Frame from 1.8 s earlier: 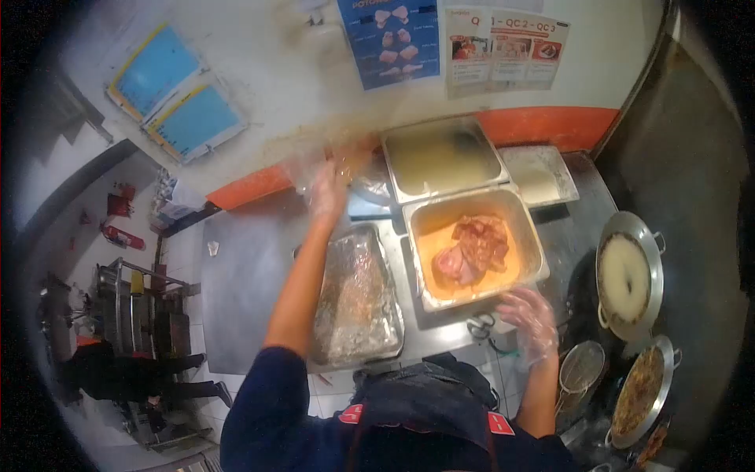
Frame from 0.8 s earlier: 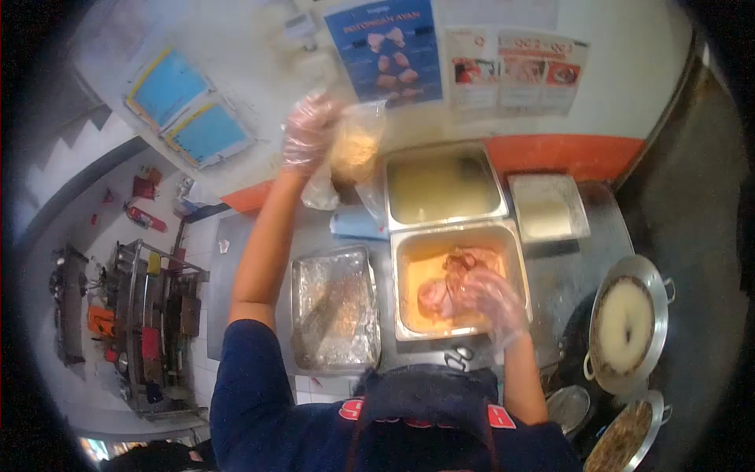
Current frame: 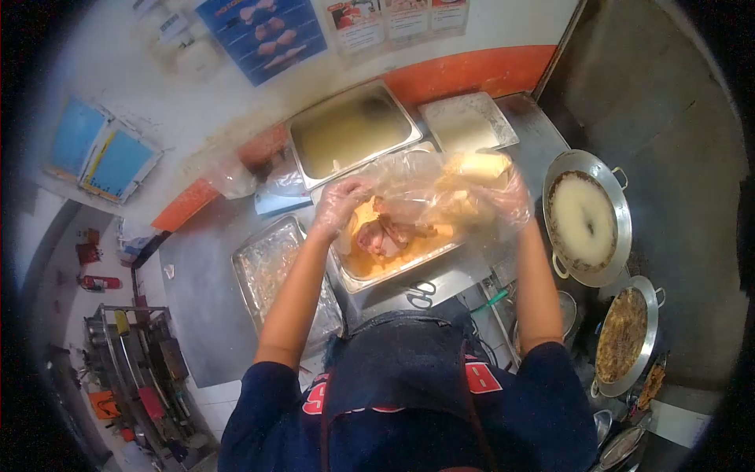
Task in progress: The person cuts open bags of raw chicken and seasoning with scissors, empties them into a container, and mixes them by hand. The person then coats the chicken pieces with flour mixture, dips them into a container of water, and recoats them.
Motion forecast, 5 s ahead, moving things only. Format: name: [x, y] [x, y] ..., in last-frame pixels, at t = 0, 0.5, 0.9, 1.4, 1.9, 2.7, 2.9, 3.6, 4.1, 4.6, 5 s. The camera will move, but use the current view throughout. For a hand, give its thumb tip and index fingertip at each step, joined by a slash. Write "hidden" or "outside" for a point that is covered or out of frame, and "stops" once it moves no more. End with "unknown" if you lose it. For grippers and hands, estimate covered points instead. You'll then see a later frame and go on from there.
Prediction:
clear plastic bag of orange seasoning flour: [446, 186] [433, 174] [418, 182] [426, 174] [443, 157] [442, 186] [435, 189] [452, 183] [462, 181] [417, 169] [409, 161]
left hand: [367, 188]/[370, 186] [367, 180]/[368, 178] [353, 188]/[355, 186] [370, 192]/[370, 190] [382, 170]/[383, 168] [370, 197]/[374, 192] [360, 209]/[363, 202] [385, 207]/[386, 201] [389, 190]/[390, 188] [349, 185]/[350, 183] [350, 179]/[345, 180]
right hand: [475, 180]/[480, 154] [454, 171]/[461, 136] [436, 177]/[442, 141] [447, 170]/[450, 137] [461, 150]/[469, 123] [465, 186]/[475, 151] [456, 193]/[465, 156] [473, 181]/[478, 149] [485, 175]/[492, 148] [437, 163]/[446, 138] [427, 152]/[437, 132]

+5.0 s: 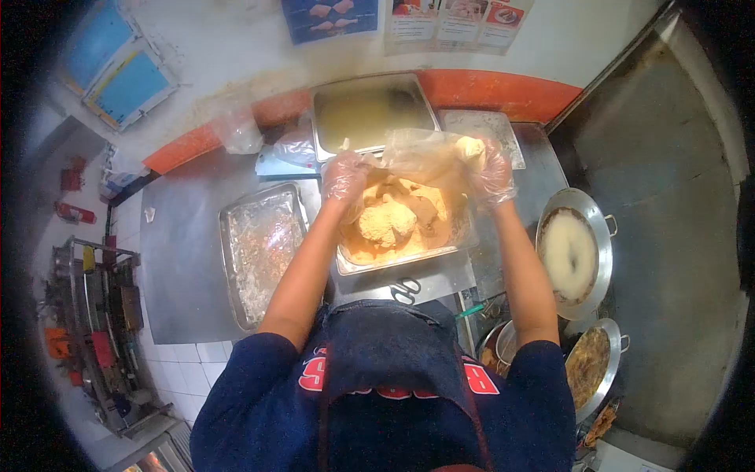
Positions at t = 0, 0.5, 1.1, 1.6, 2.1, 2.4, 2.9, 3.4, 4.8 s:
clear plastic bag of orange seasoning flour: [432, 158] [439, 170] [436, 172] [312, 208] [226, 168] [240, 143] [230, 132] stops
left hand: [367, 161]/[361, 161] [363, 157]/[359, 154] [447, 69]/[460, 59] [243, 180]/[246, 164] [208, 150]/[212, 143] [220, 120]/[220, 109] [240, 134]/[237, 112] [370, 234]/[380, 203] [369, 209]/[370, 198]
right hand: [454, 154]/[468, 138] [471, 168]/[483, 156] [446, 171]/[430, 160] [330, 185]/[307, 200] [371, 209]/[354, 217] [422, 213]/[413, 212] [383, 233]/[384, 198] [408, 198]/[422, 174] [399, 203]/[404, 184]

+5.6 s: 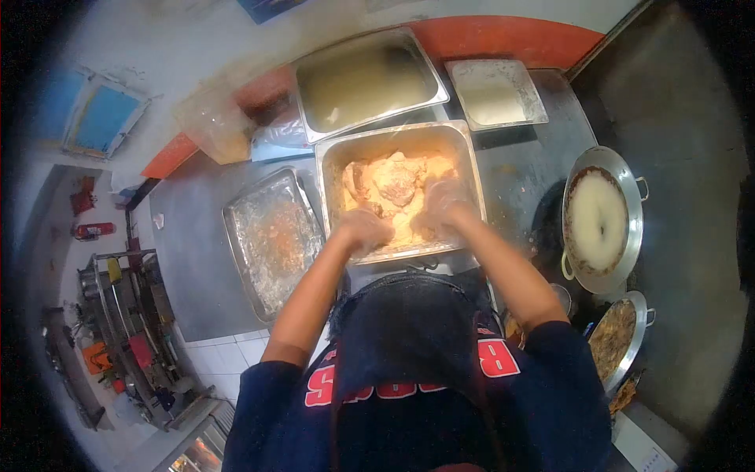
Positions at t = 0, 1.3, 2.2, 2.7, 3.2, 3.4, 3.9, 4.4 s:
left hand: [379, 220]/[369, 198] [374, 194]/[374, 181] [378, 196]/[372, 181] [372, 191]/[387, 185] [375, 209]/[380, 204] [389, 215]/[395, 213] [362, 194]/[375, 189] [368, 192]/[384, 193]
right hand: [430, 209]/[429, 181] [390, 192]/[390, 167] [414, 177]/[418, 158] [401, 159]/[413, 165] [419, 180]/[431, 186] [415, 187]/[417, 199] [413, 153]/[412, 162] [410, 167]/[413, 176]

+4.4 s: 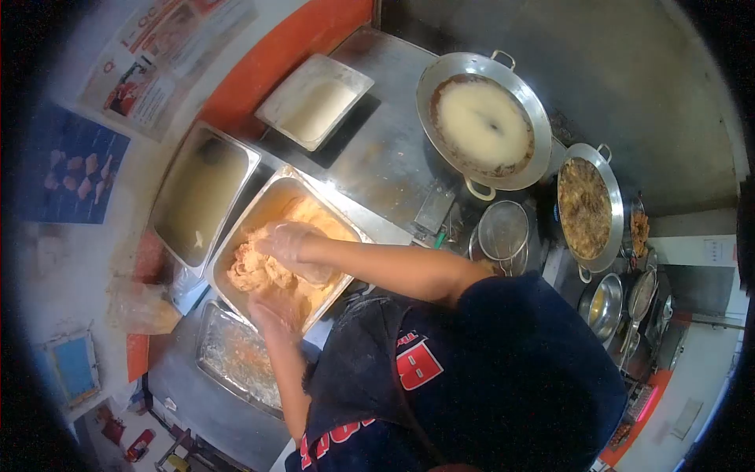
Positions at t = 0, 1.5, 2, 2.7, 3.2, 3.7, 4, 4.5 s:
left hand: [261, 283]/[275, 271] [246, 293]/[263, 272] [272, 275]/[284, 270] [254, 269]/[263, 262] [261, 285]/[266, 278] [252, 267]/[263, 258] [272, 284]/[280, 276] [263, 285]/[272, 268]
right hand: [265, 244]/[279, 244] [266, 250]/[275, 241] [287, 242]/[298, 240] [269, 238]/[276, 237] [259, 238]/[269, 228] [249, 253]/[256, 229] [301, 261]/[304, 229] [265, 248]/[269, 231]

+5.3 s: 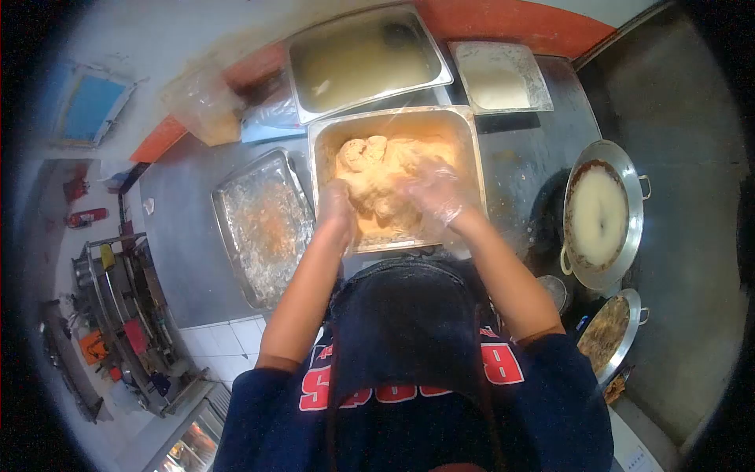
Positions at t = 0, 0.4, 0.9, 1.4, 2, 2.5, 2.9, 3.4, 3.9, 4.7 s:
left hand: [351, 174]/[361, 167] [359, 164]/[371, 162] [377, 183]/[351, 168] [370, 183]/[365, 172] [369, 180]/[373, 169] [356, 167]/[341, 148] [364, 174]/[371, 154] [366, 188]/[357, 171] [365, 181]/[359, 162] [380, 177]/[370, 162]
right hand: [399, 181]/[416, 153] [392, 172]/[407, 168] [413, 160]/[426, 145] [428, 159]/[433, 152] [411, 166]/[415, 151] [406, 142]/[412, 140] [417, 176]/[422, 155] [396, 192]/[387, 166] [409, 167]/[410, 142] [422, 162]/[425, 145]

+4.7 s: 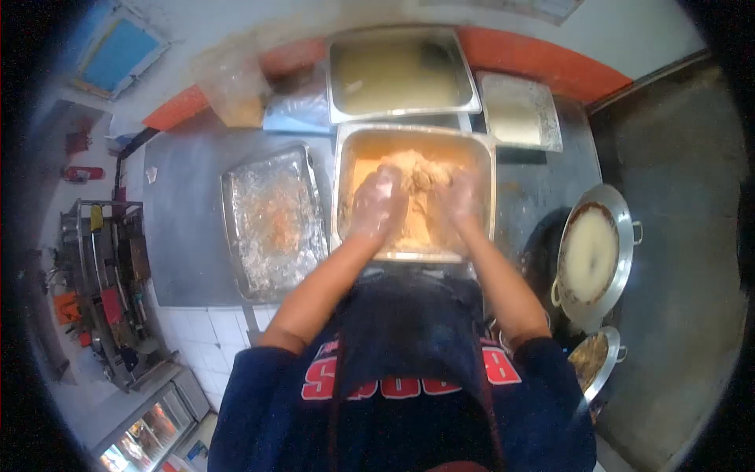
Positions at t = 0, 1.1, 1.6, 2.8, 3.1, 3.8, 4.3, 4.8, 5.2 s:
raw chicken piece: [387, 186] [265, 228] [275, 267] stops
raw chicken piece: hidden hidden [374, 188] [307, 179] [248, 250] [259, 267] stops
raw chicken piece: hidden [386, 188] [409, 162] [393, 171] [281, 245] [293, 268] stops
raw chicken piece: hidden hidden hidden hidden hidden hidden [404, 212] [391, 198] [378, 183]
raw chicken piece: hidden hidden hidden hidden hidden hidden [441, 212] [450, 198] [448, 185]
left hand: [401, 188]/[394, 172] [277, 231]/[272, 209] [381, 193]/[374, 189] [317, 189]/[308, 173] [249, 247]/[246, 239] [382, 217]/[387, 202] [408, 212]/[407, 200] [400, 205]/[402, 192] [392, 195]/[393, 185]
right hand: [441, 181]/[446, 166] [382, 190]/[379, 178] [412, 155]/[410, 148] [405, 168]/[411, 169] [288, 236]/[292, 222] [438, 195]/[442, 187] [440, 200]/[445, 184] [440, 192]/[444, 181] [435, 191]/[443, 185]

